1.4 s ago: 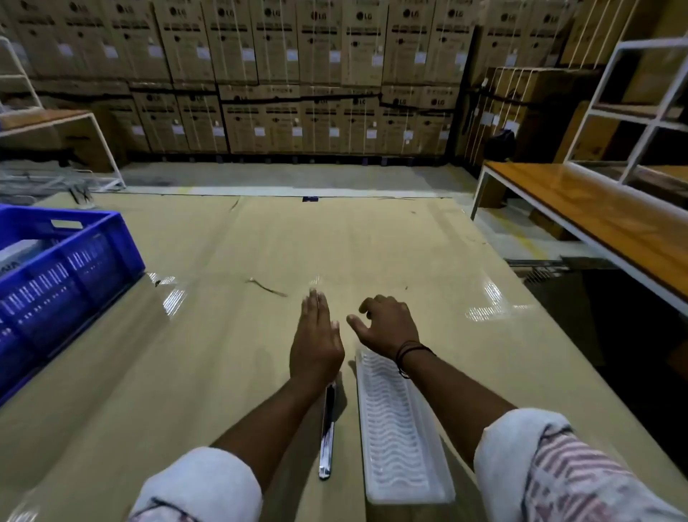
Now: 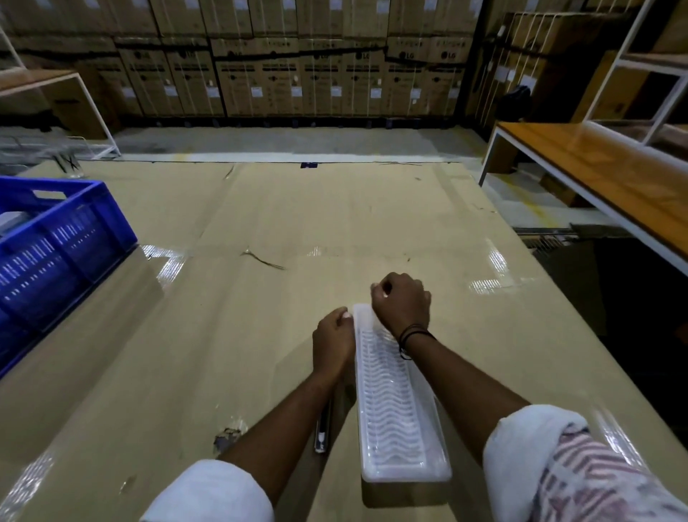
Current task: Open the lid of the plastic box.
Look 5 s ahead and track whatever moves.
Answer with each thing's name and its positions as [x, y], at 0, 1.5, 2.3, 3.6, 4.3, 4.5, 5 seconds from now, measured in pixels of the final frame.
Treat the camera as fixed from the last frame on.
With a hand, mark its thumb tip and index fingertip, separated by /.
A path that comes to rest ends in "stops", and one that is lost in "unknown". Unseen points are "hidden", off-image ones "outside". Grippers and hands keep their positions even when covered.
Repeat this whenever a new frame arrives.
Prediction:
translucent plastic box with hinged lid: [396, 396] [395, 387] [390, 368] [384, 364] [381, 362] [381, 361] [387, 372]
left hand: [346, 315]/[357, 319] [366, 359]/[362, 347] [369, 397]/[356, 384] [377, 420]/[374, 379] [365, 438]/[372, 389] [365, 433]/[371, 384] [371, 398]/[384, 385]
right hand: [376, 284]/[381, 293] [411, 342]/[426, 364] [419, 387]/[442, 419] [370, 373]/[411, 352] [341, 367]/[391, 360] [349, 364]/[391, 355] [416, 329]/[412, 355]

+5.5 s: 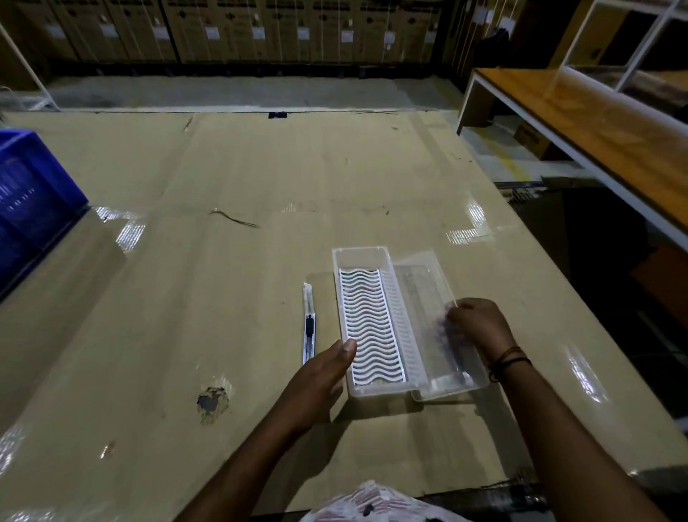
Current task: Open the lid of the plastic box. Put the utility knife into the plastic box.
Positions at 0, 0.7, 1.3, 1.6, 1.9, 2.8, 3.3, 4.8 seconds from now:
silver utility knife: [308, 323] [308, 323] [295, 326] [293, 332] [304, 314] [359, 288] stops
left hand: [352, 346]/[365, 342] [322, 346]/[294, 351] [308, 348]/[300, 354] [308, 338]/[308, 345] [322, 319]/[321, 323] [382, 349]/[357, 276] [378, 345]/[352, 276] [381, 347]/[363, 280]
right hand: [453, 318]/[448, 325] [360, 298]/[358, 298] [317, 310]/[317, 317] [314, 297]/[320, 299] [316, 273]/[315, 299] [366, 259]/[356, 268] [366, 283]/[357, 281] [366, 304]/[364, 287]

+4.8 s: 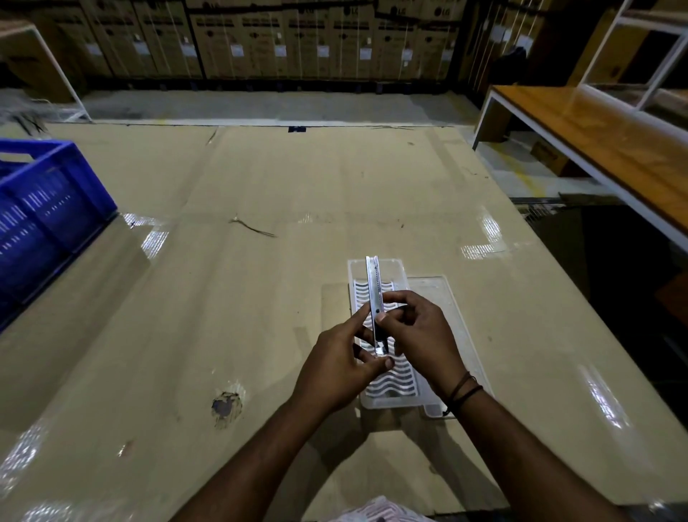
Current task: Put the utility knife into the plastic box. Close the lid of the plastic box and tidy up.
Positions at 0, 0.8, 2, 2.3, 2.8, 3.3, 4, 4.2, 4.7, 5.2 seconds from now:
silver utility knife: [376, 305] [378, 317] [376, 325] [379, 333] stops
left hand: [394, 360]/[378, 292] [368, 344]/[352, 309] [368, 345]/[344, 313] [363, 334]/[347, 314] [359, 333]/[346, 315] [358, 334]/[348, 318] [358, 332]/[354, 319] [357, 332]/[359, 321] [356, 329]/[360, 320] [343, 339]/[346, 321]
right hand: [380, 316]/[379, 299] [380, 333]/[377, 325] [383, 328]/[382, 320] [436, 322]/[445, 306] [422, 342]/[467, 326] [448, 313]/[452, 303] [402, 293]/[407, 284] [375, 304]/[386, 292] [357, 315]/[366, 320] [405, 311]/[427, 295]

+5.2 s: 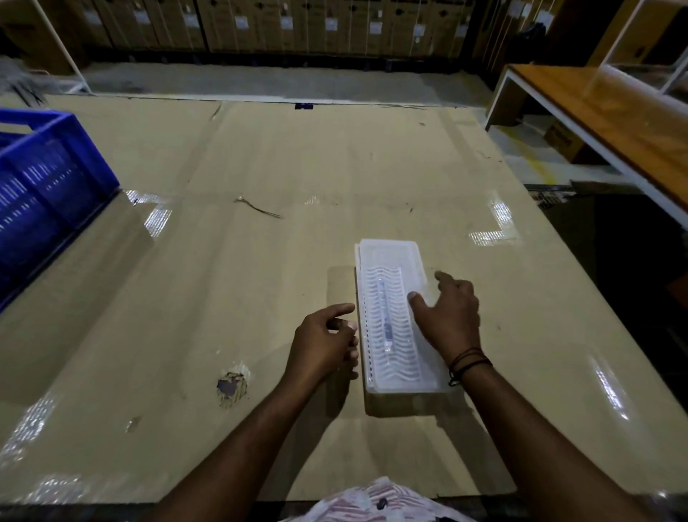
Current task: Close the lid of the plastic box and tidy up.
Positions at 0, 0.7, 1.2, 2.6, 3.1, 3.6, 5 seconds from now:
left hand: [349, 323]/[352, 305] [361, 318]/[363, 302] [362, 321]/[364, 313] [362, 306]/[360, 304] [358, 279]/[359, 283] [357, 241]/[359, 255] [355, 280]/[355, 291]
right hand: [413, 297]/[436, 281] [410, 294]/[422, 287] [406, 296]/[415, 290] [424, 301]/[425, 321] [417, 276]/[425, 296] [404, 238]/[411, 257] [417, 270]/[416, 267]

